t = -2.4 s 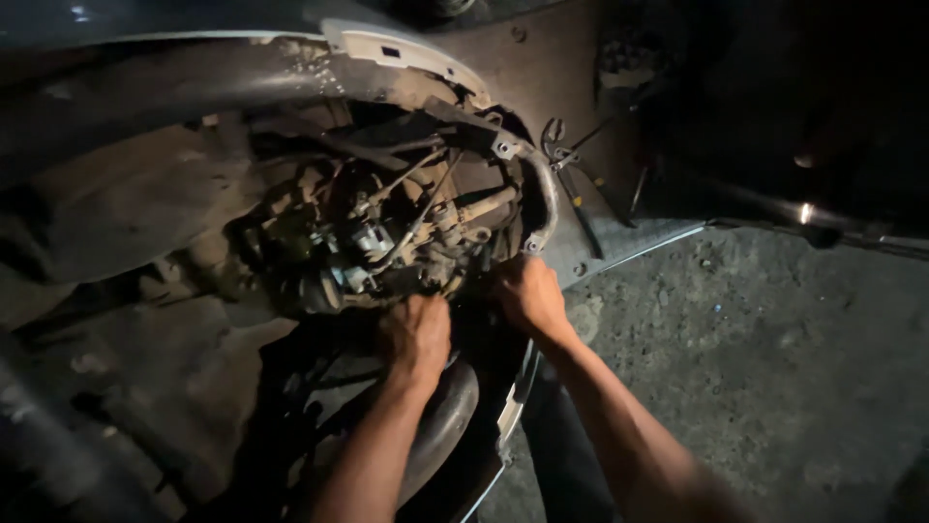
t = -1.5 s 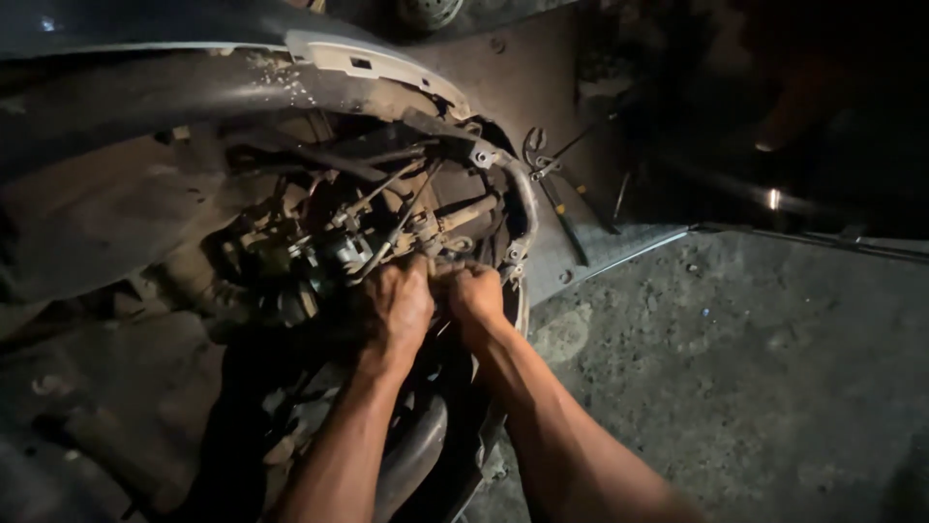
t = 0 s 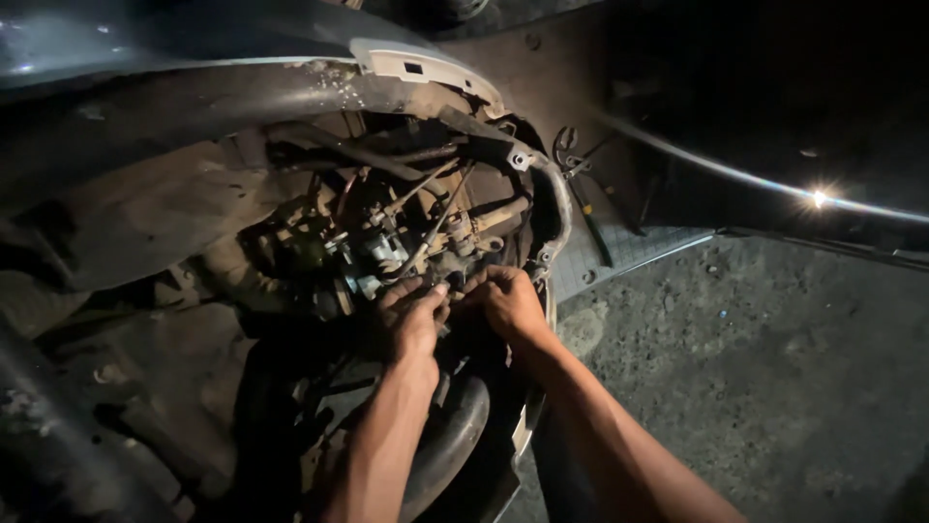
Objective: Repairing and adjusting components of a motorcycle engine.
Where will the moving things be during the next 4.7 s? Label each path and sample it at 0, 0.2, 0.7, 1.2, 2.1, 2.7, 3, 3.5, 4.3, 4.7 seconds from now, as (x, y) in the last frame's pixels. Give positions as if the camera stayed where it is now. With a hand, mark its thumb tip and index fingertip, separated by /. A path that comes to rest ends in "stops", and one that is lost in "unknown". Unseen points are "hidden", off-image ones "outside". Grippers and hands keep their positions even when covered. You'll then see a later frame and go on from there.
black rubber hose: (464, 298) (468, 299) (477, 296) (468, 292) (470, 292) (477, 283) (479, 286) hidden hidden hidden
left hand: (444, 291)/(423, 286) (447, 291)/(416, 284) (461, 272)/(457, 272) (452, 273)/(442, 268) (446, 273)/(425, 270) (447, 276)/(437, 279) (445, 269)/(426, 274) (461, 279)/(468, 250) (452, 280)/(463, 255) (451, 283)/(455, 265)
right hand: (479, 290)/(470, 296) (482, 288)/(469, 294) (488, 287)/(478, 291) (488, 281)/(480, 280) (489, 280)/(482, 280) (497, 278)/(492, 275) (481, 285)/(479, 279) (482, 281)/(479, 265) (497, 275)/(503, 273) (492, 277)/(498, 271)

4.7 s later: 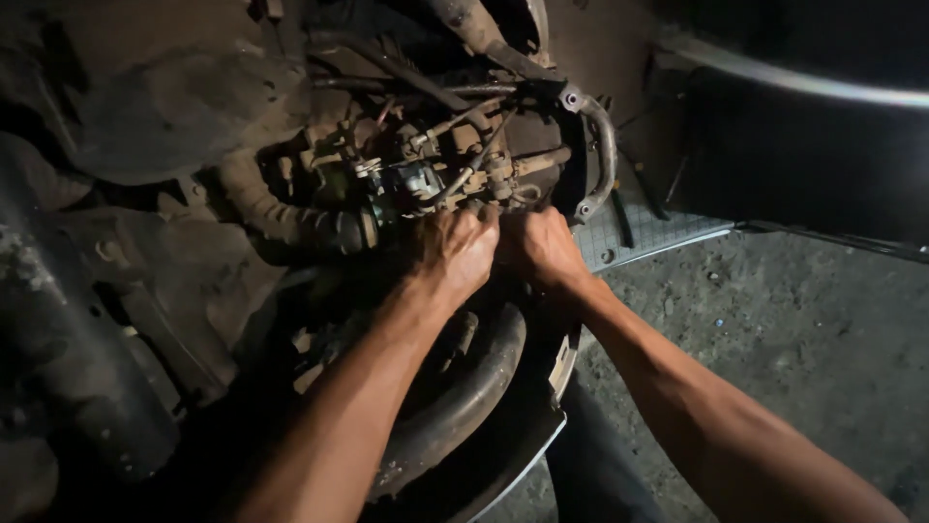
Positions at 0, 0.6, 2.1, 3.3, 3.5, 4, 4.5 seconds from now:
left hand: (473, 237)/(480, 219) (445, 248)/(427, 238) (479, 229)/(477, 204) (468, 233)/(488, 204) (482, 231)/(495, 206) (477, 249)/(479, 220) (482, 234)/(478, 208)
right hand: (513, 240)/(519, 235) (508, 240)/(506, 221) (507, 248)/(504, 222) (514, 236)/(529, 244) (519, 248)/(531, 248) (504, 250)/(513, 235) (512, 232)/(514, 219)

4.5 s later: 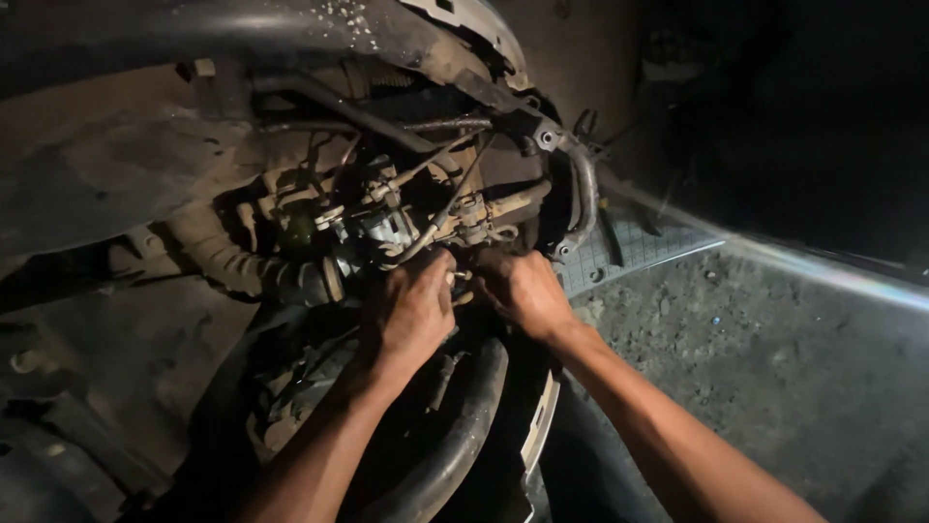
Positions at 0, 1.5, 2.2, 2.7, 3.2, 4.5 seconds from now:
black rubber hose: (479, 280) (477, 303) (475, 296) (476, 293) (471, 285) (475, 272)
small metal hose connector: (463, 275) (458, 296) (456, 290) (462, 288) (457, 281) (466, 269)
left hand: (450, 279)/(443, 251) (448, 295)/(448, 286) (446, 288)/(446, 279) (451, 287)/(447, 276) (457, 287)/(456, 268) (445, 285)/(452, 259)
right hand: (479, 280)/(481, 266) (496, 302)/(476, 296) (491, 296)/(483, 280) (481, 298)/(470, 272) (480, 290)/(474, 269) (488, 281)/(477, 261)

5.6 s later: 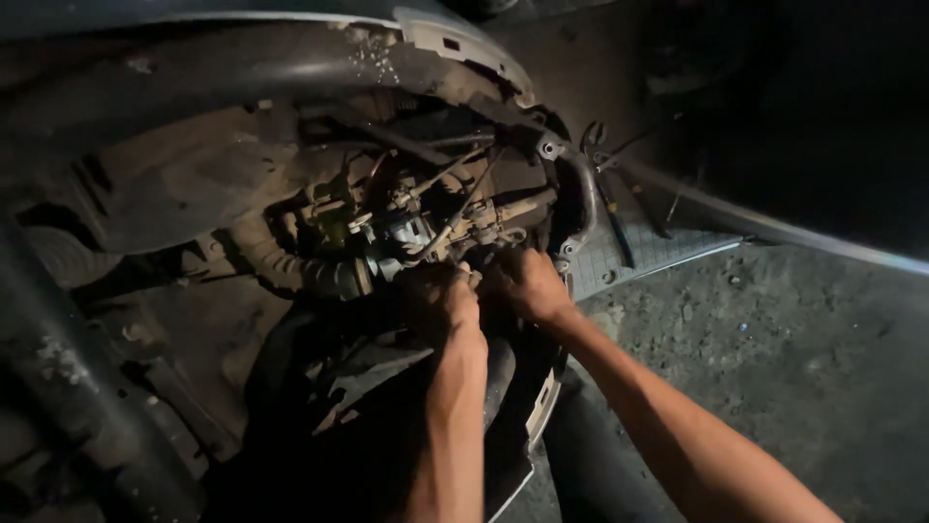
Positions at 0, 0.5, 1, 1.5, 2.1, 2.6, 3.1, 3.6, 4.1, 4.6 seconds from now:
left hand: (463, 266)/(465, 268) (450, 257)/(451, 276) (457, 257)/(423, 264) (452, 251)/(426, 250) (463, 262)/(452, 268) (461, 252)/(453, 258) (454, 252)/(429, 254) (461, 257)/(456, 261) stops

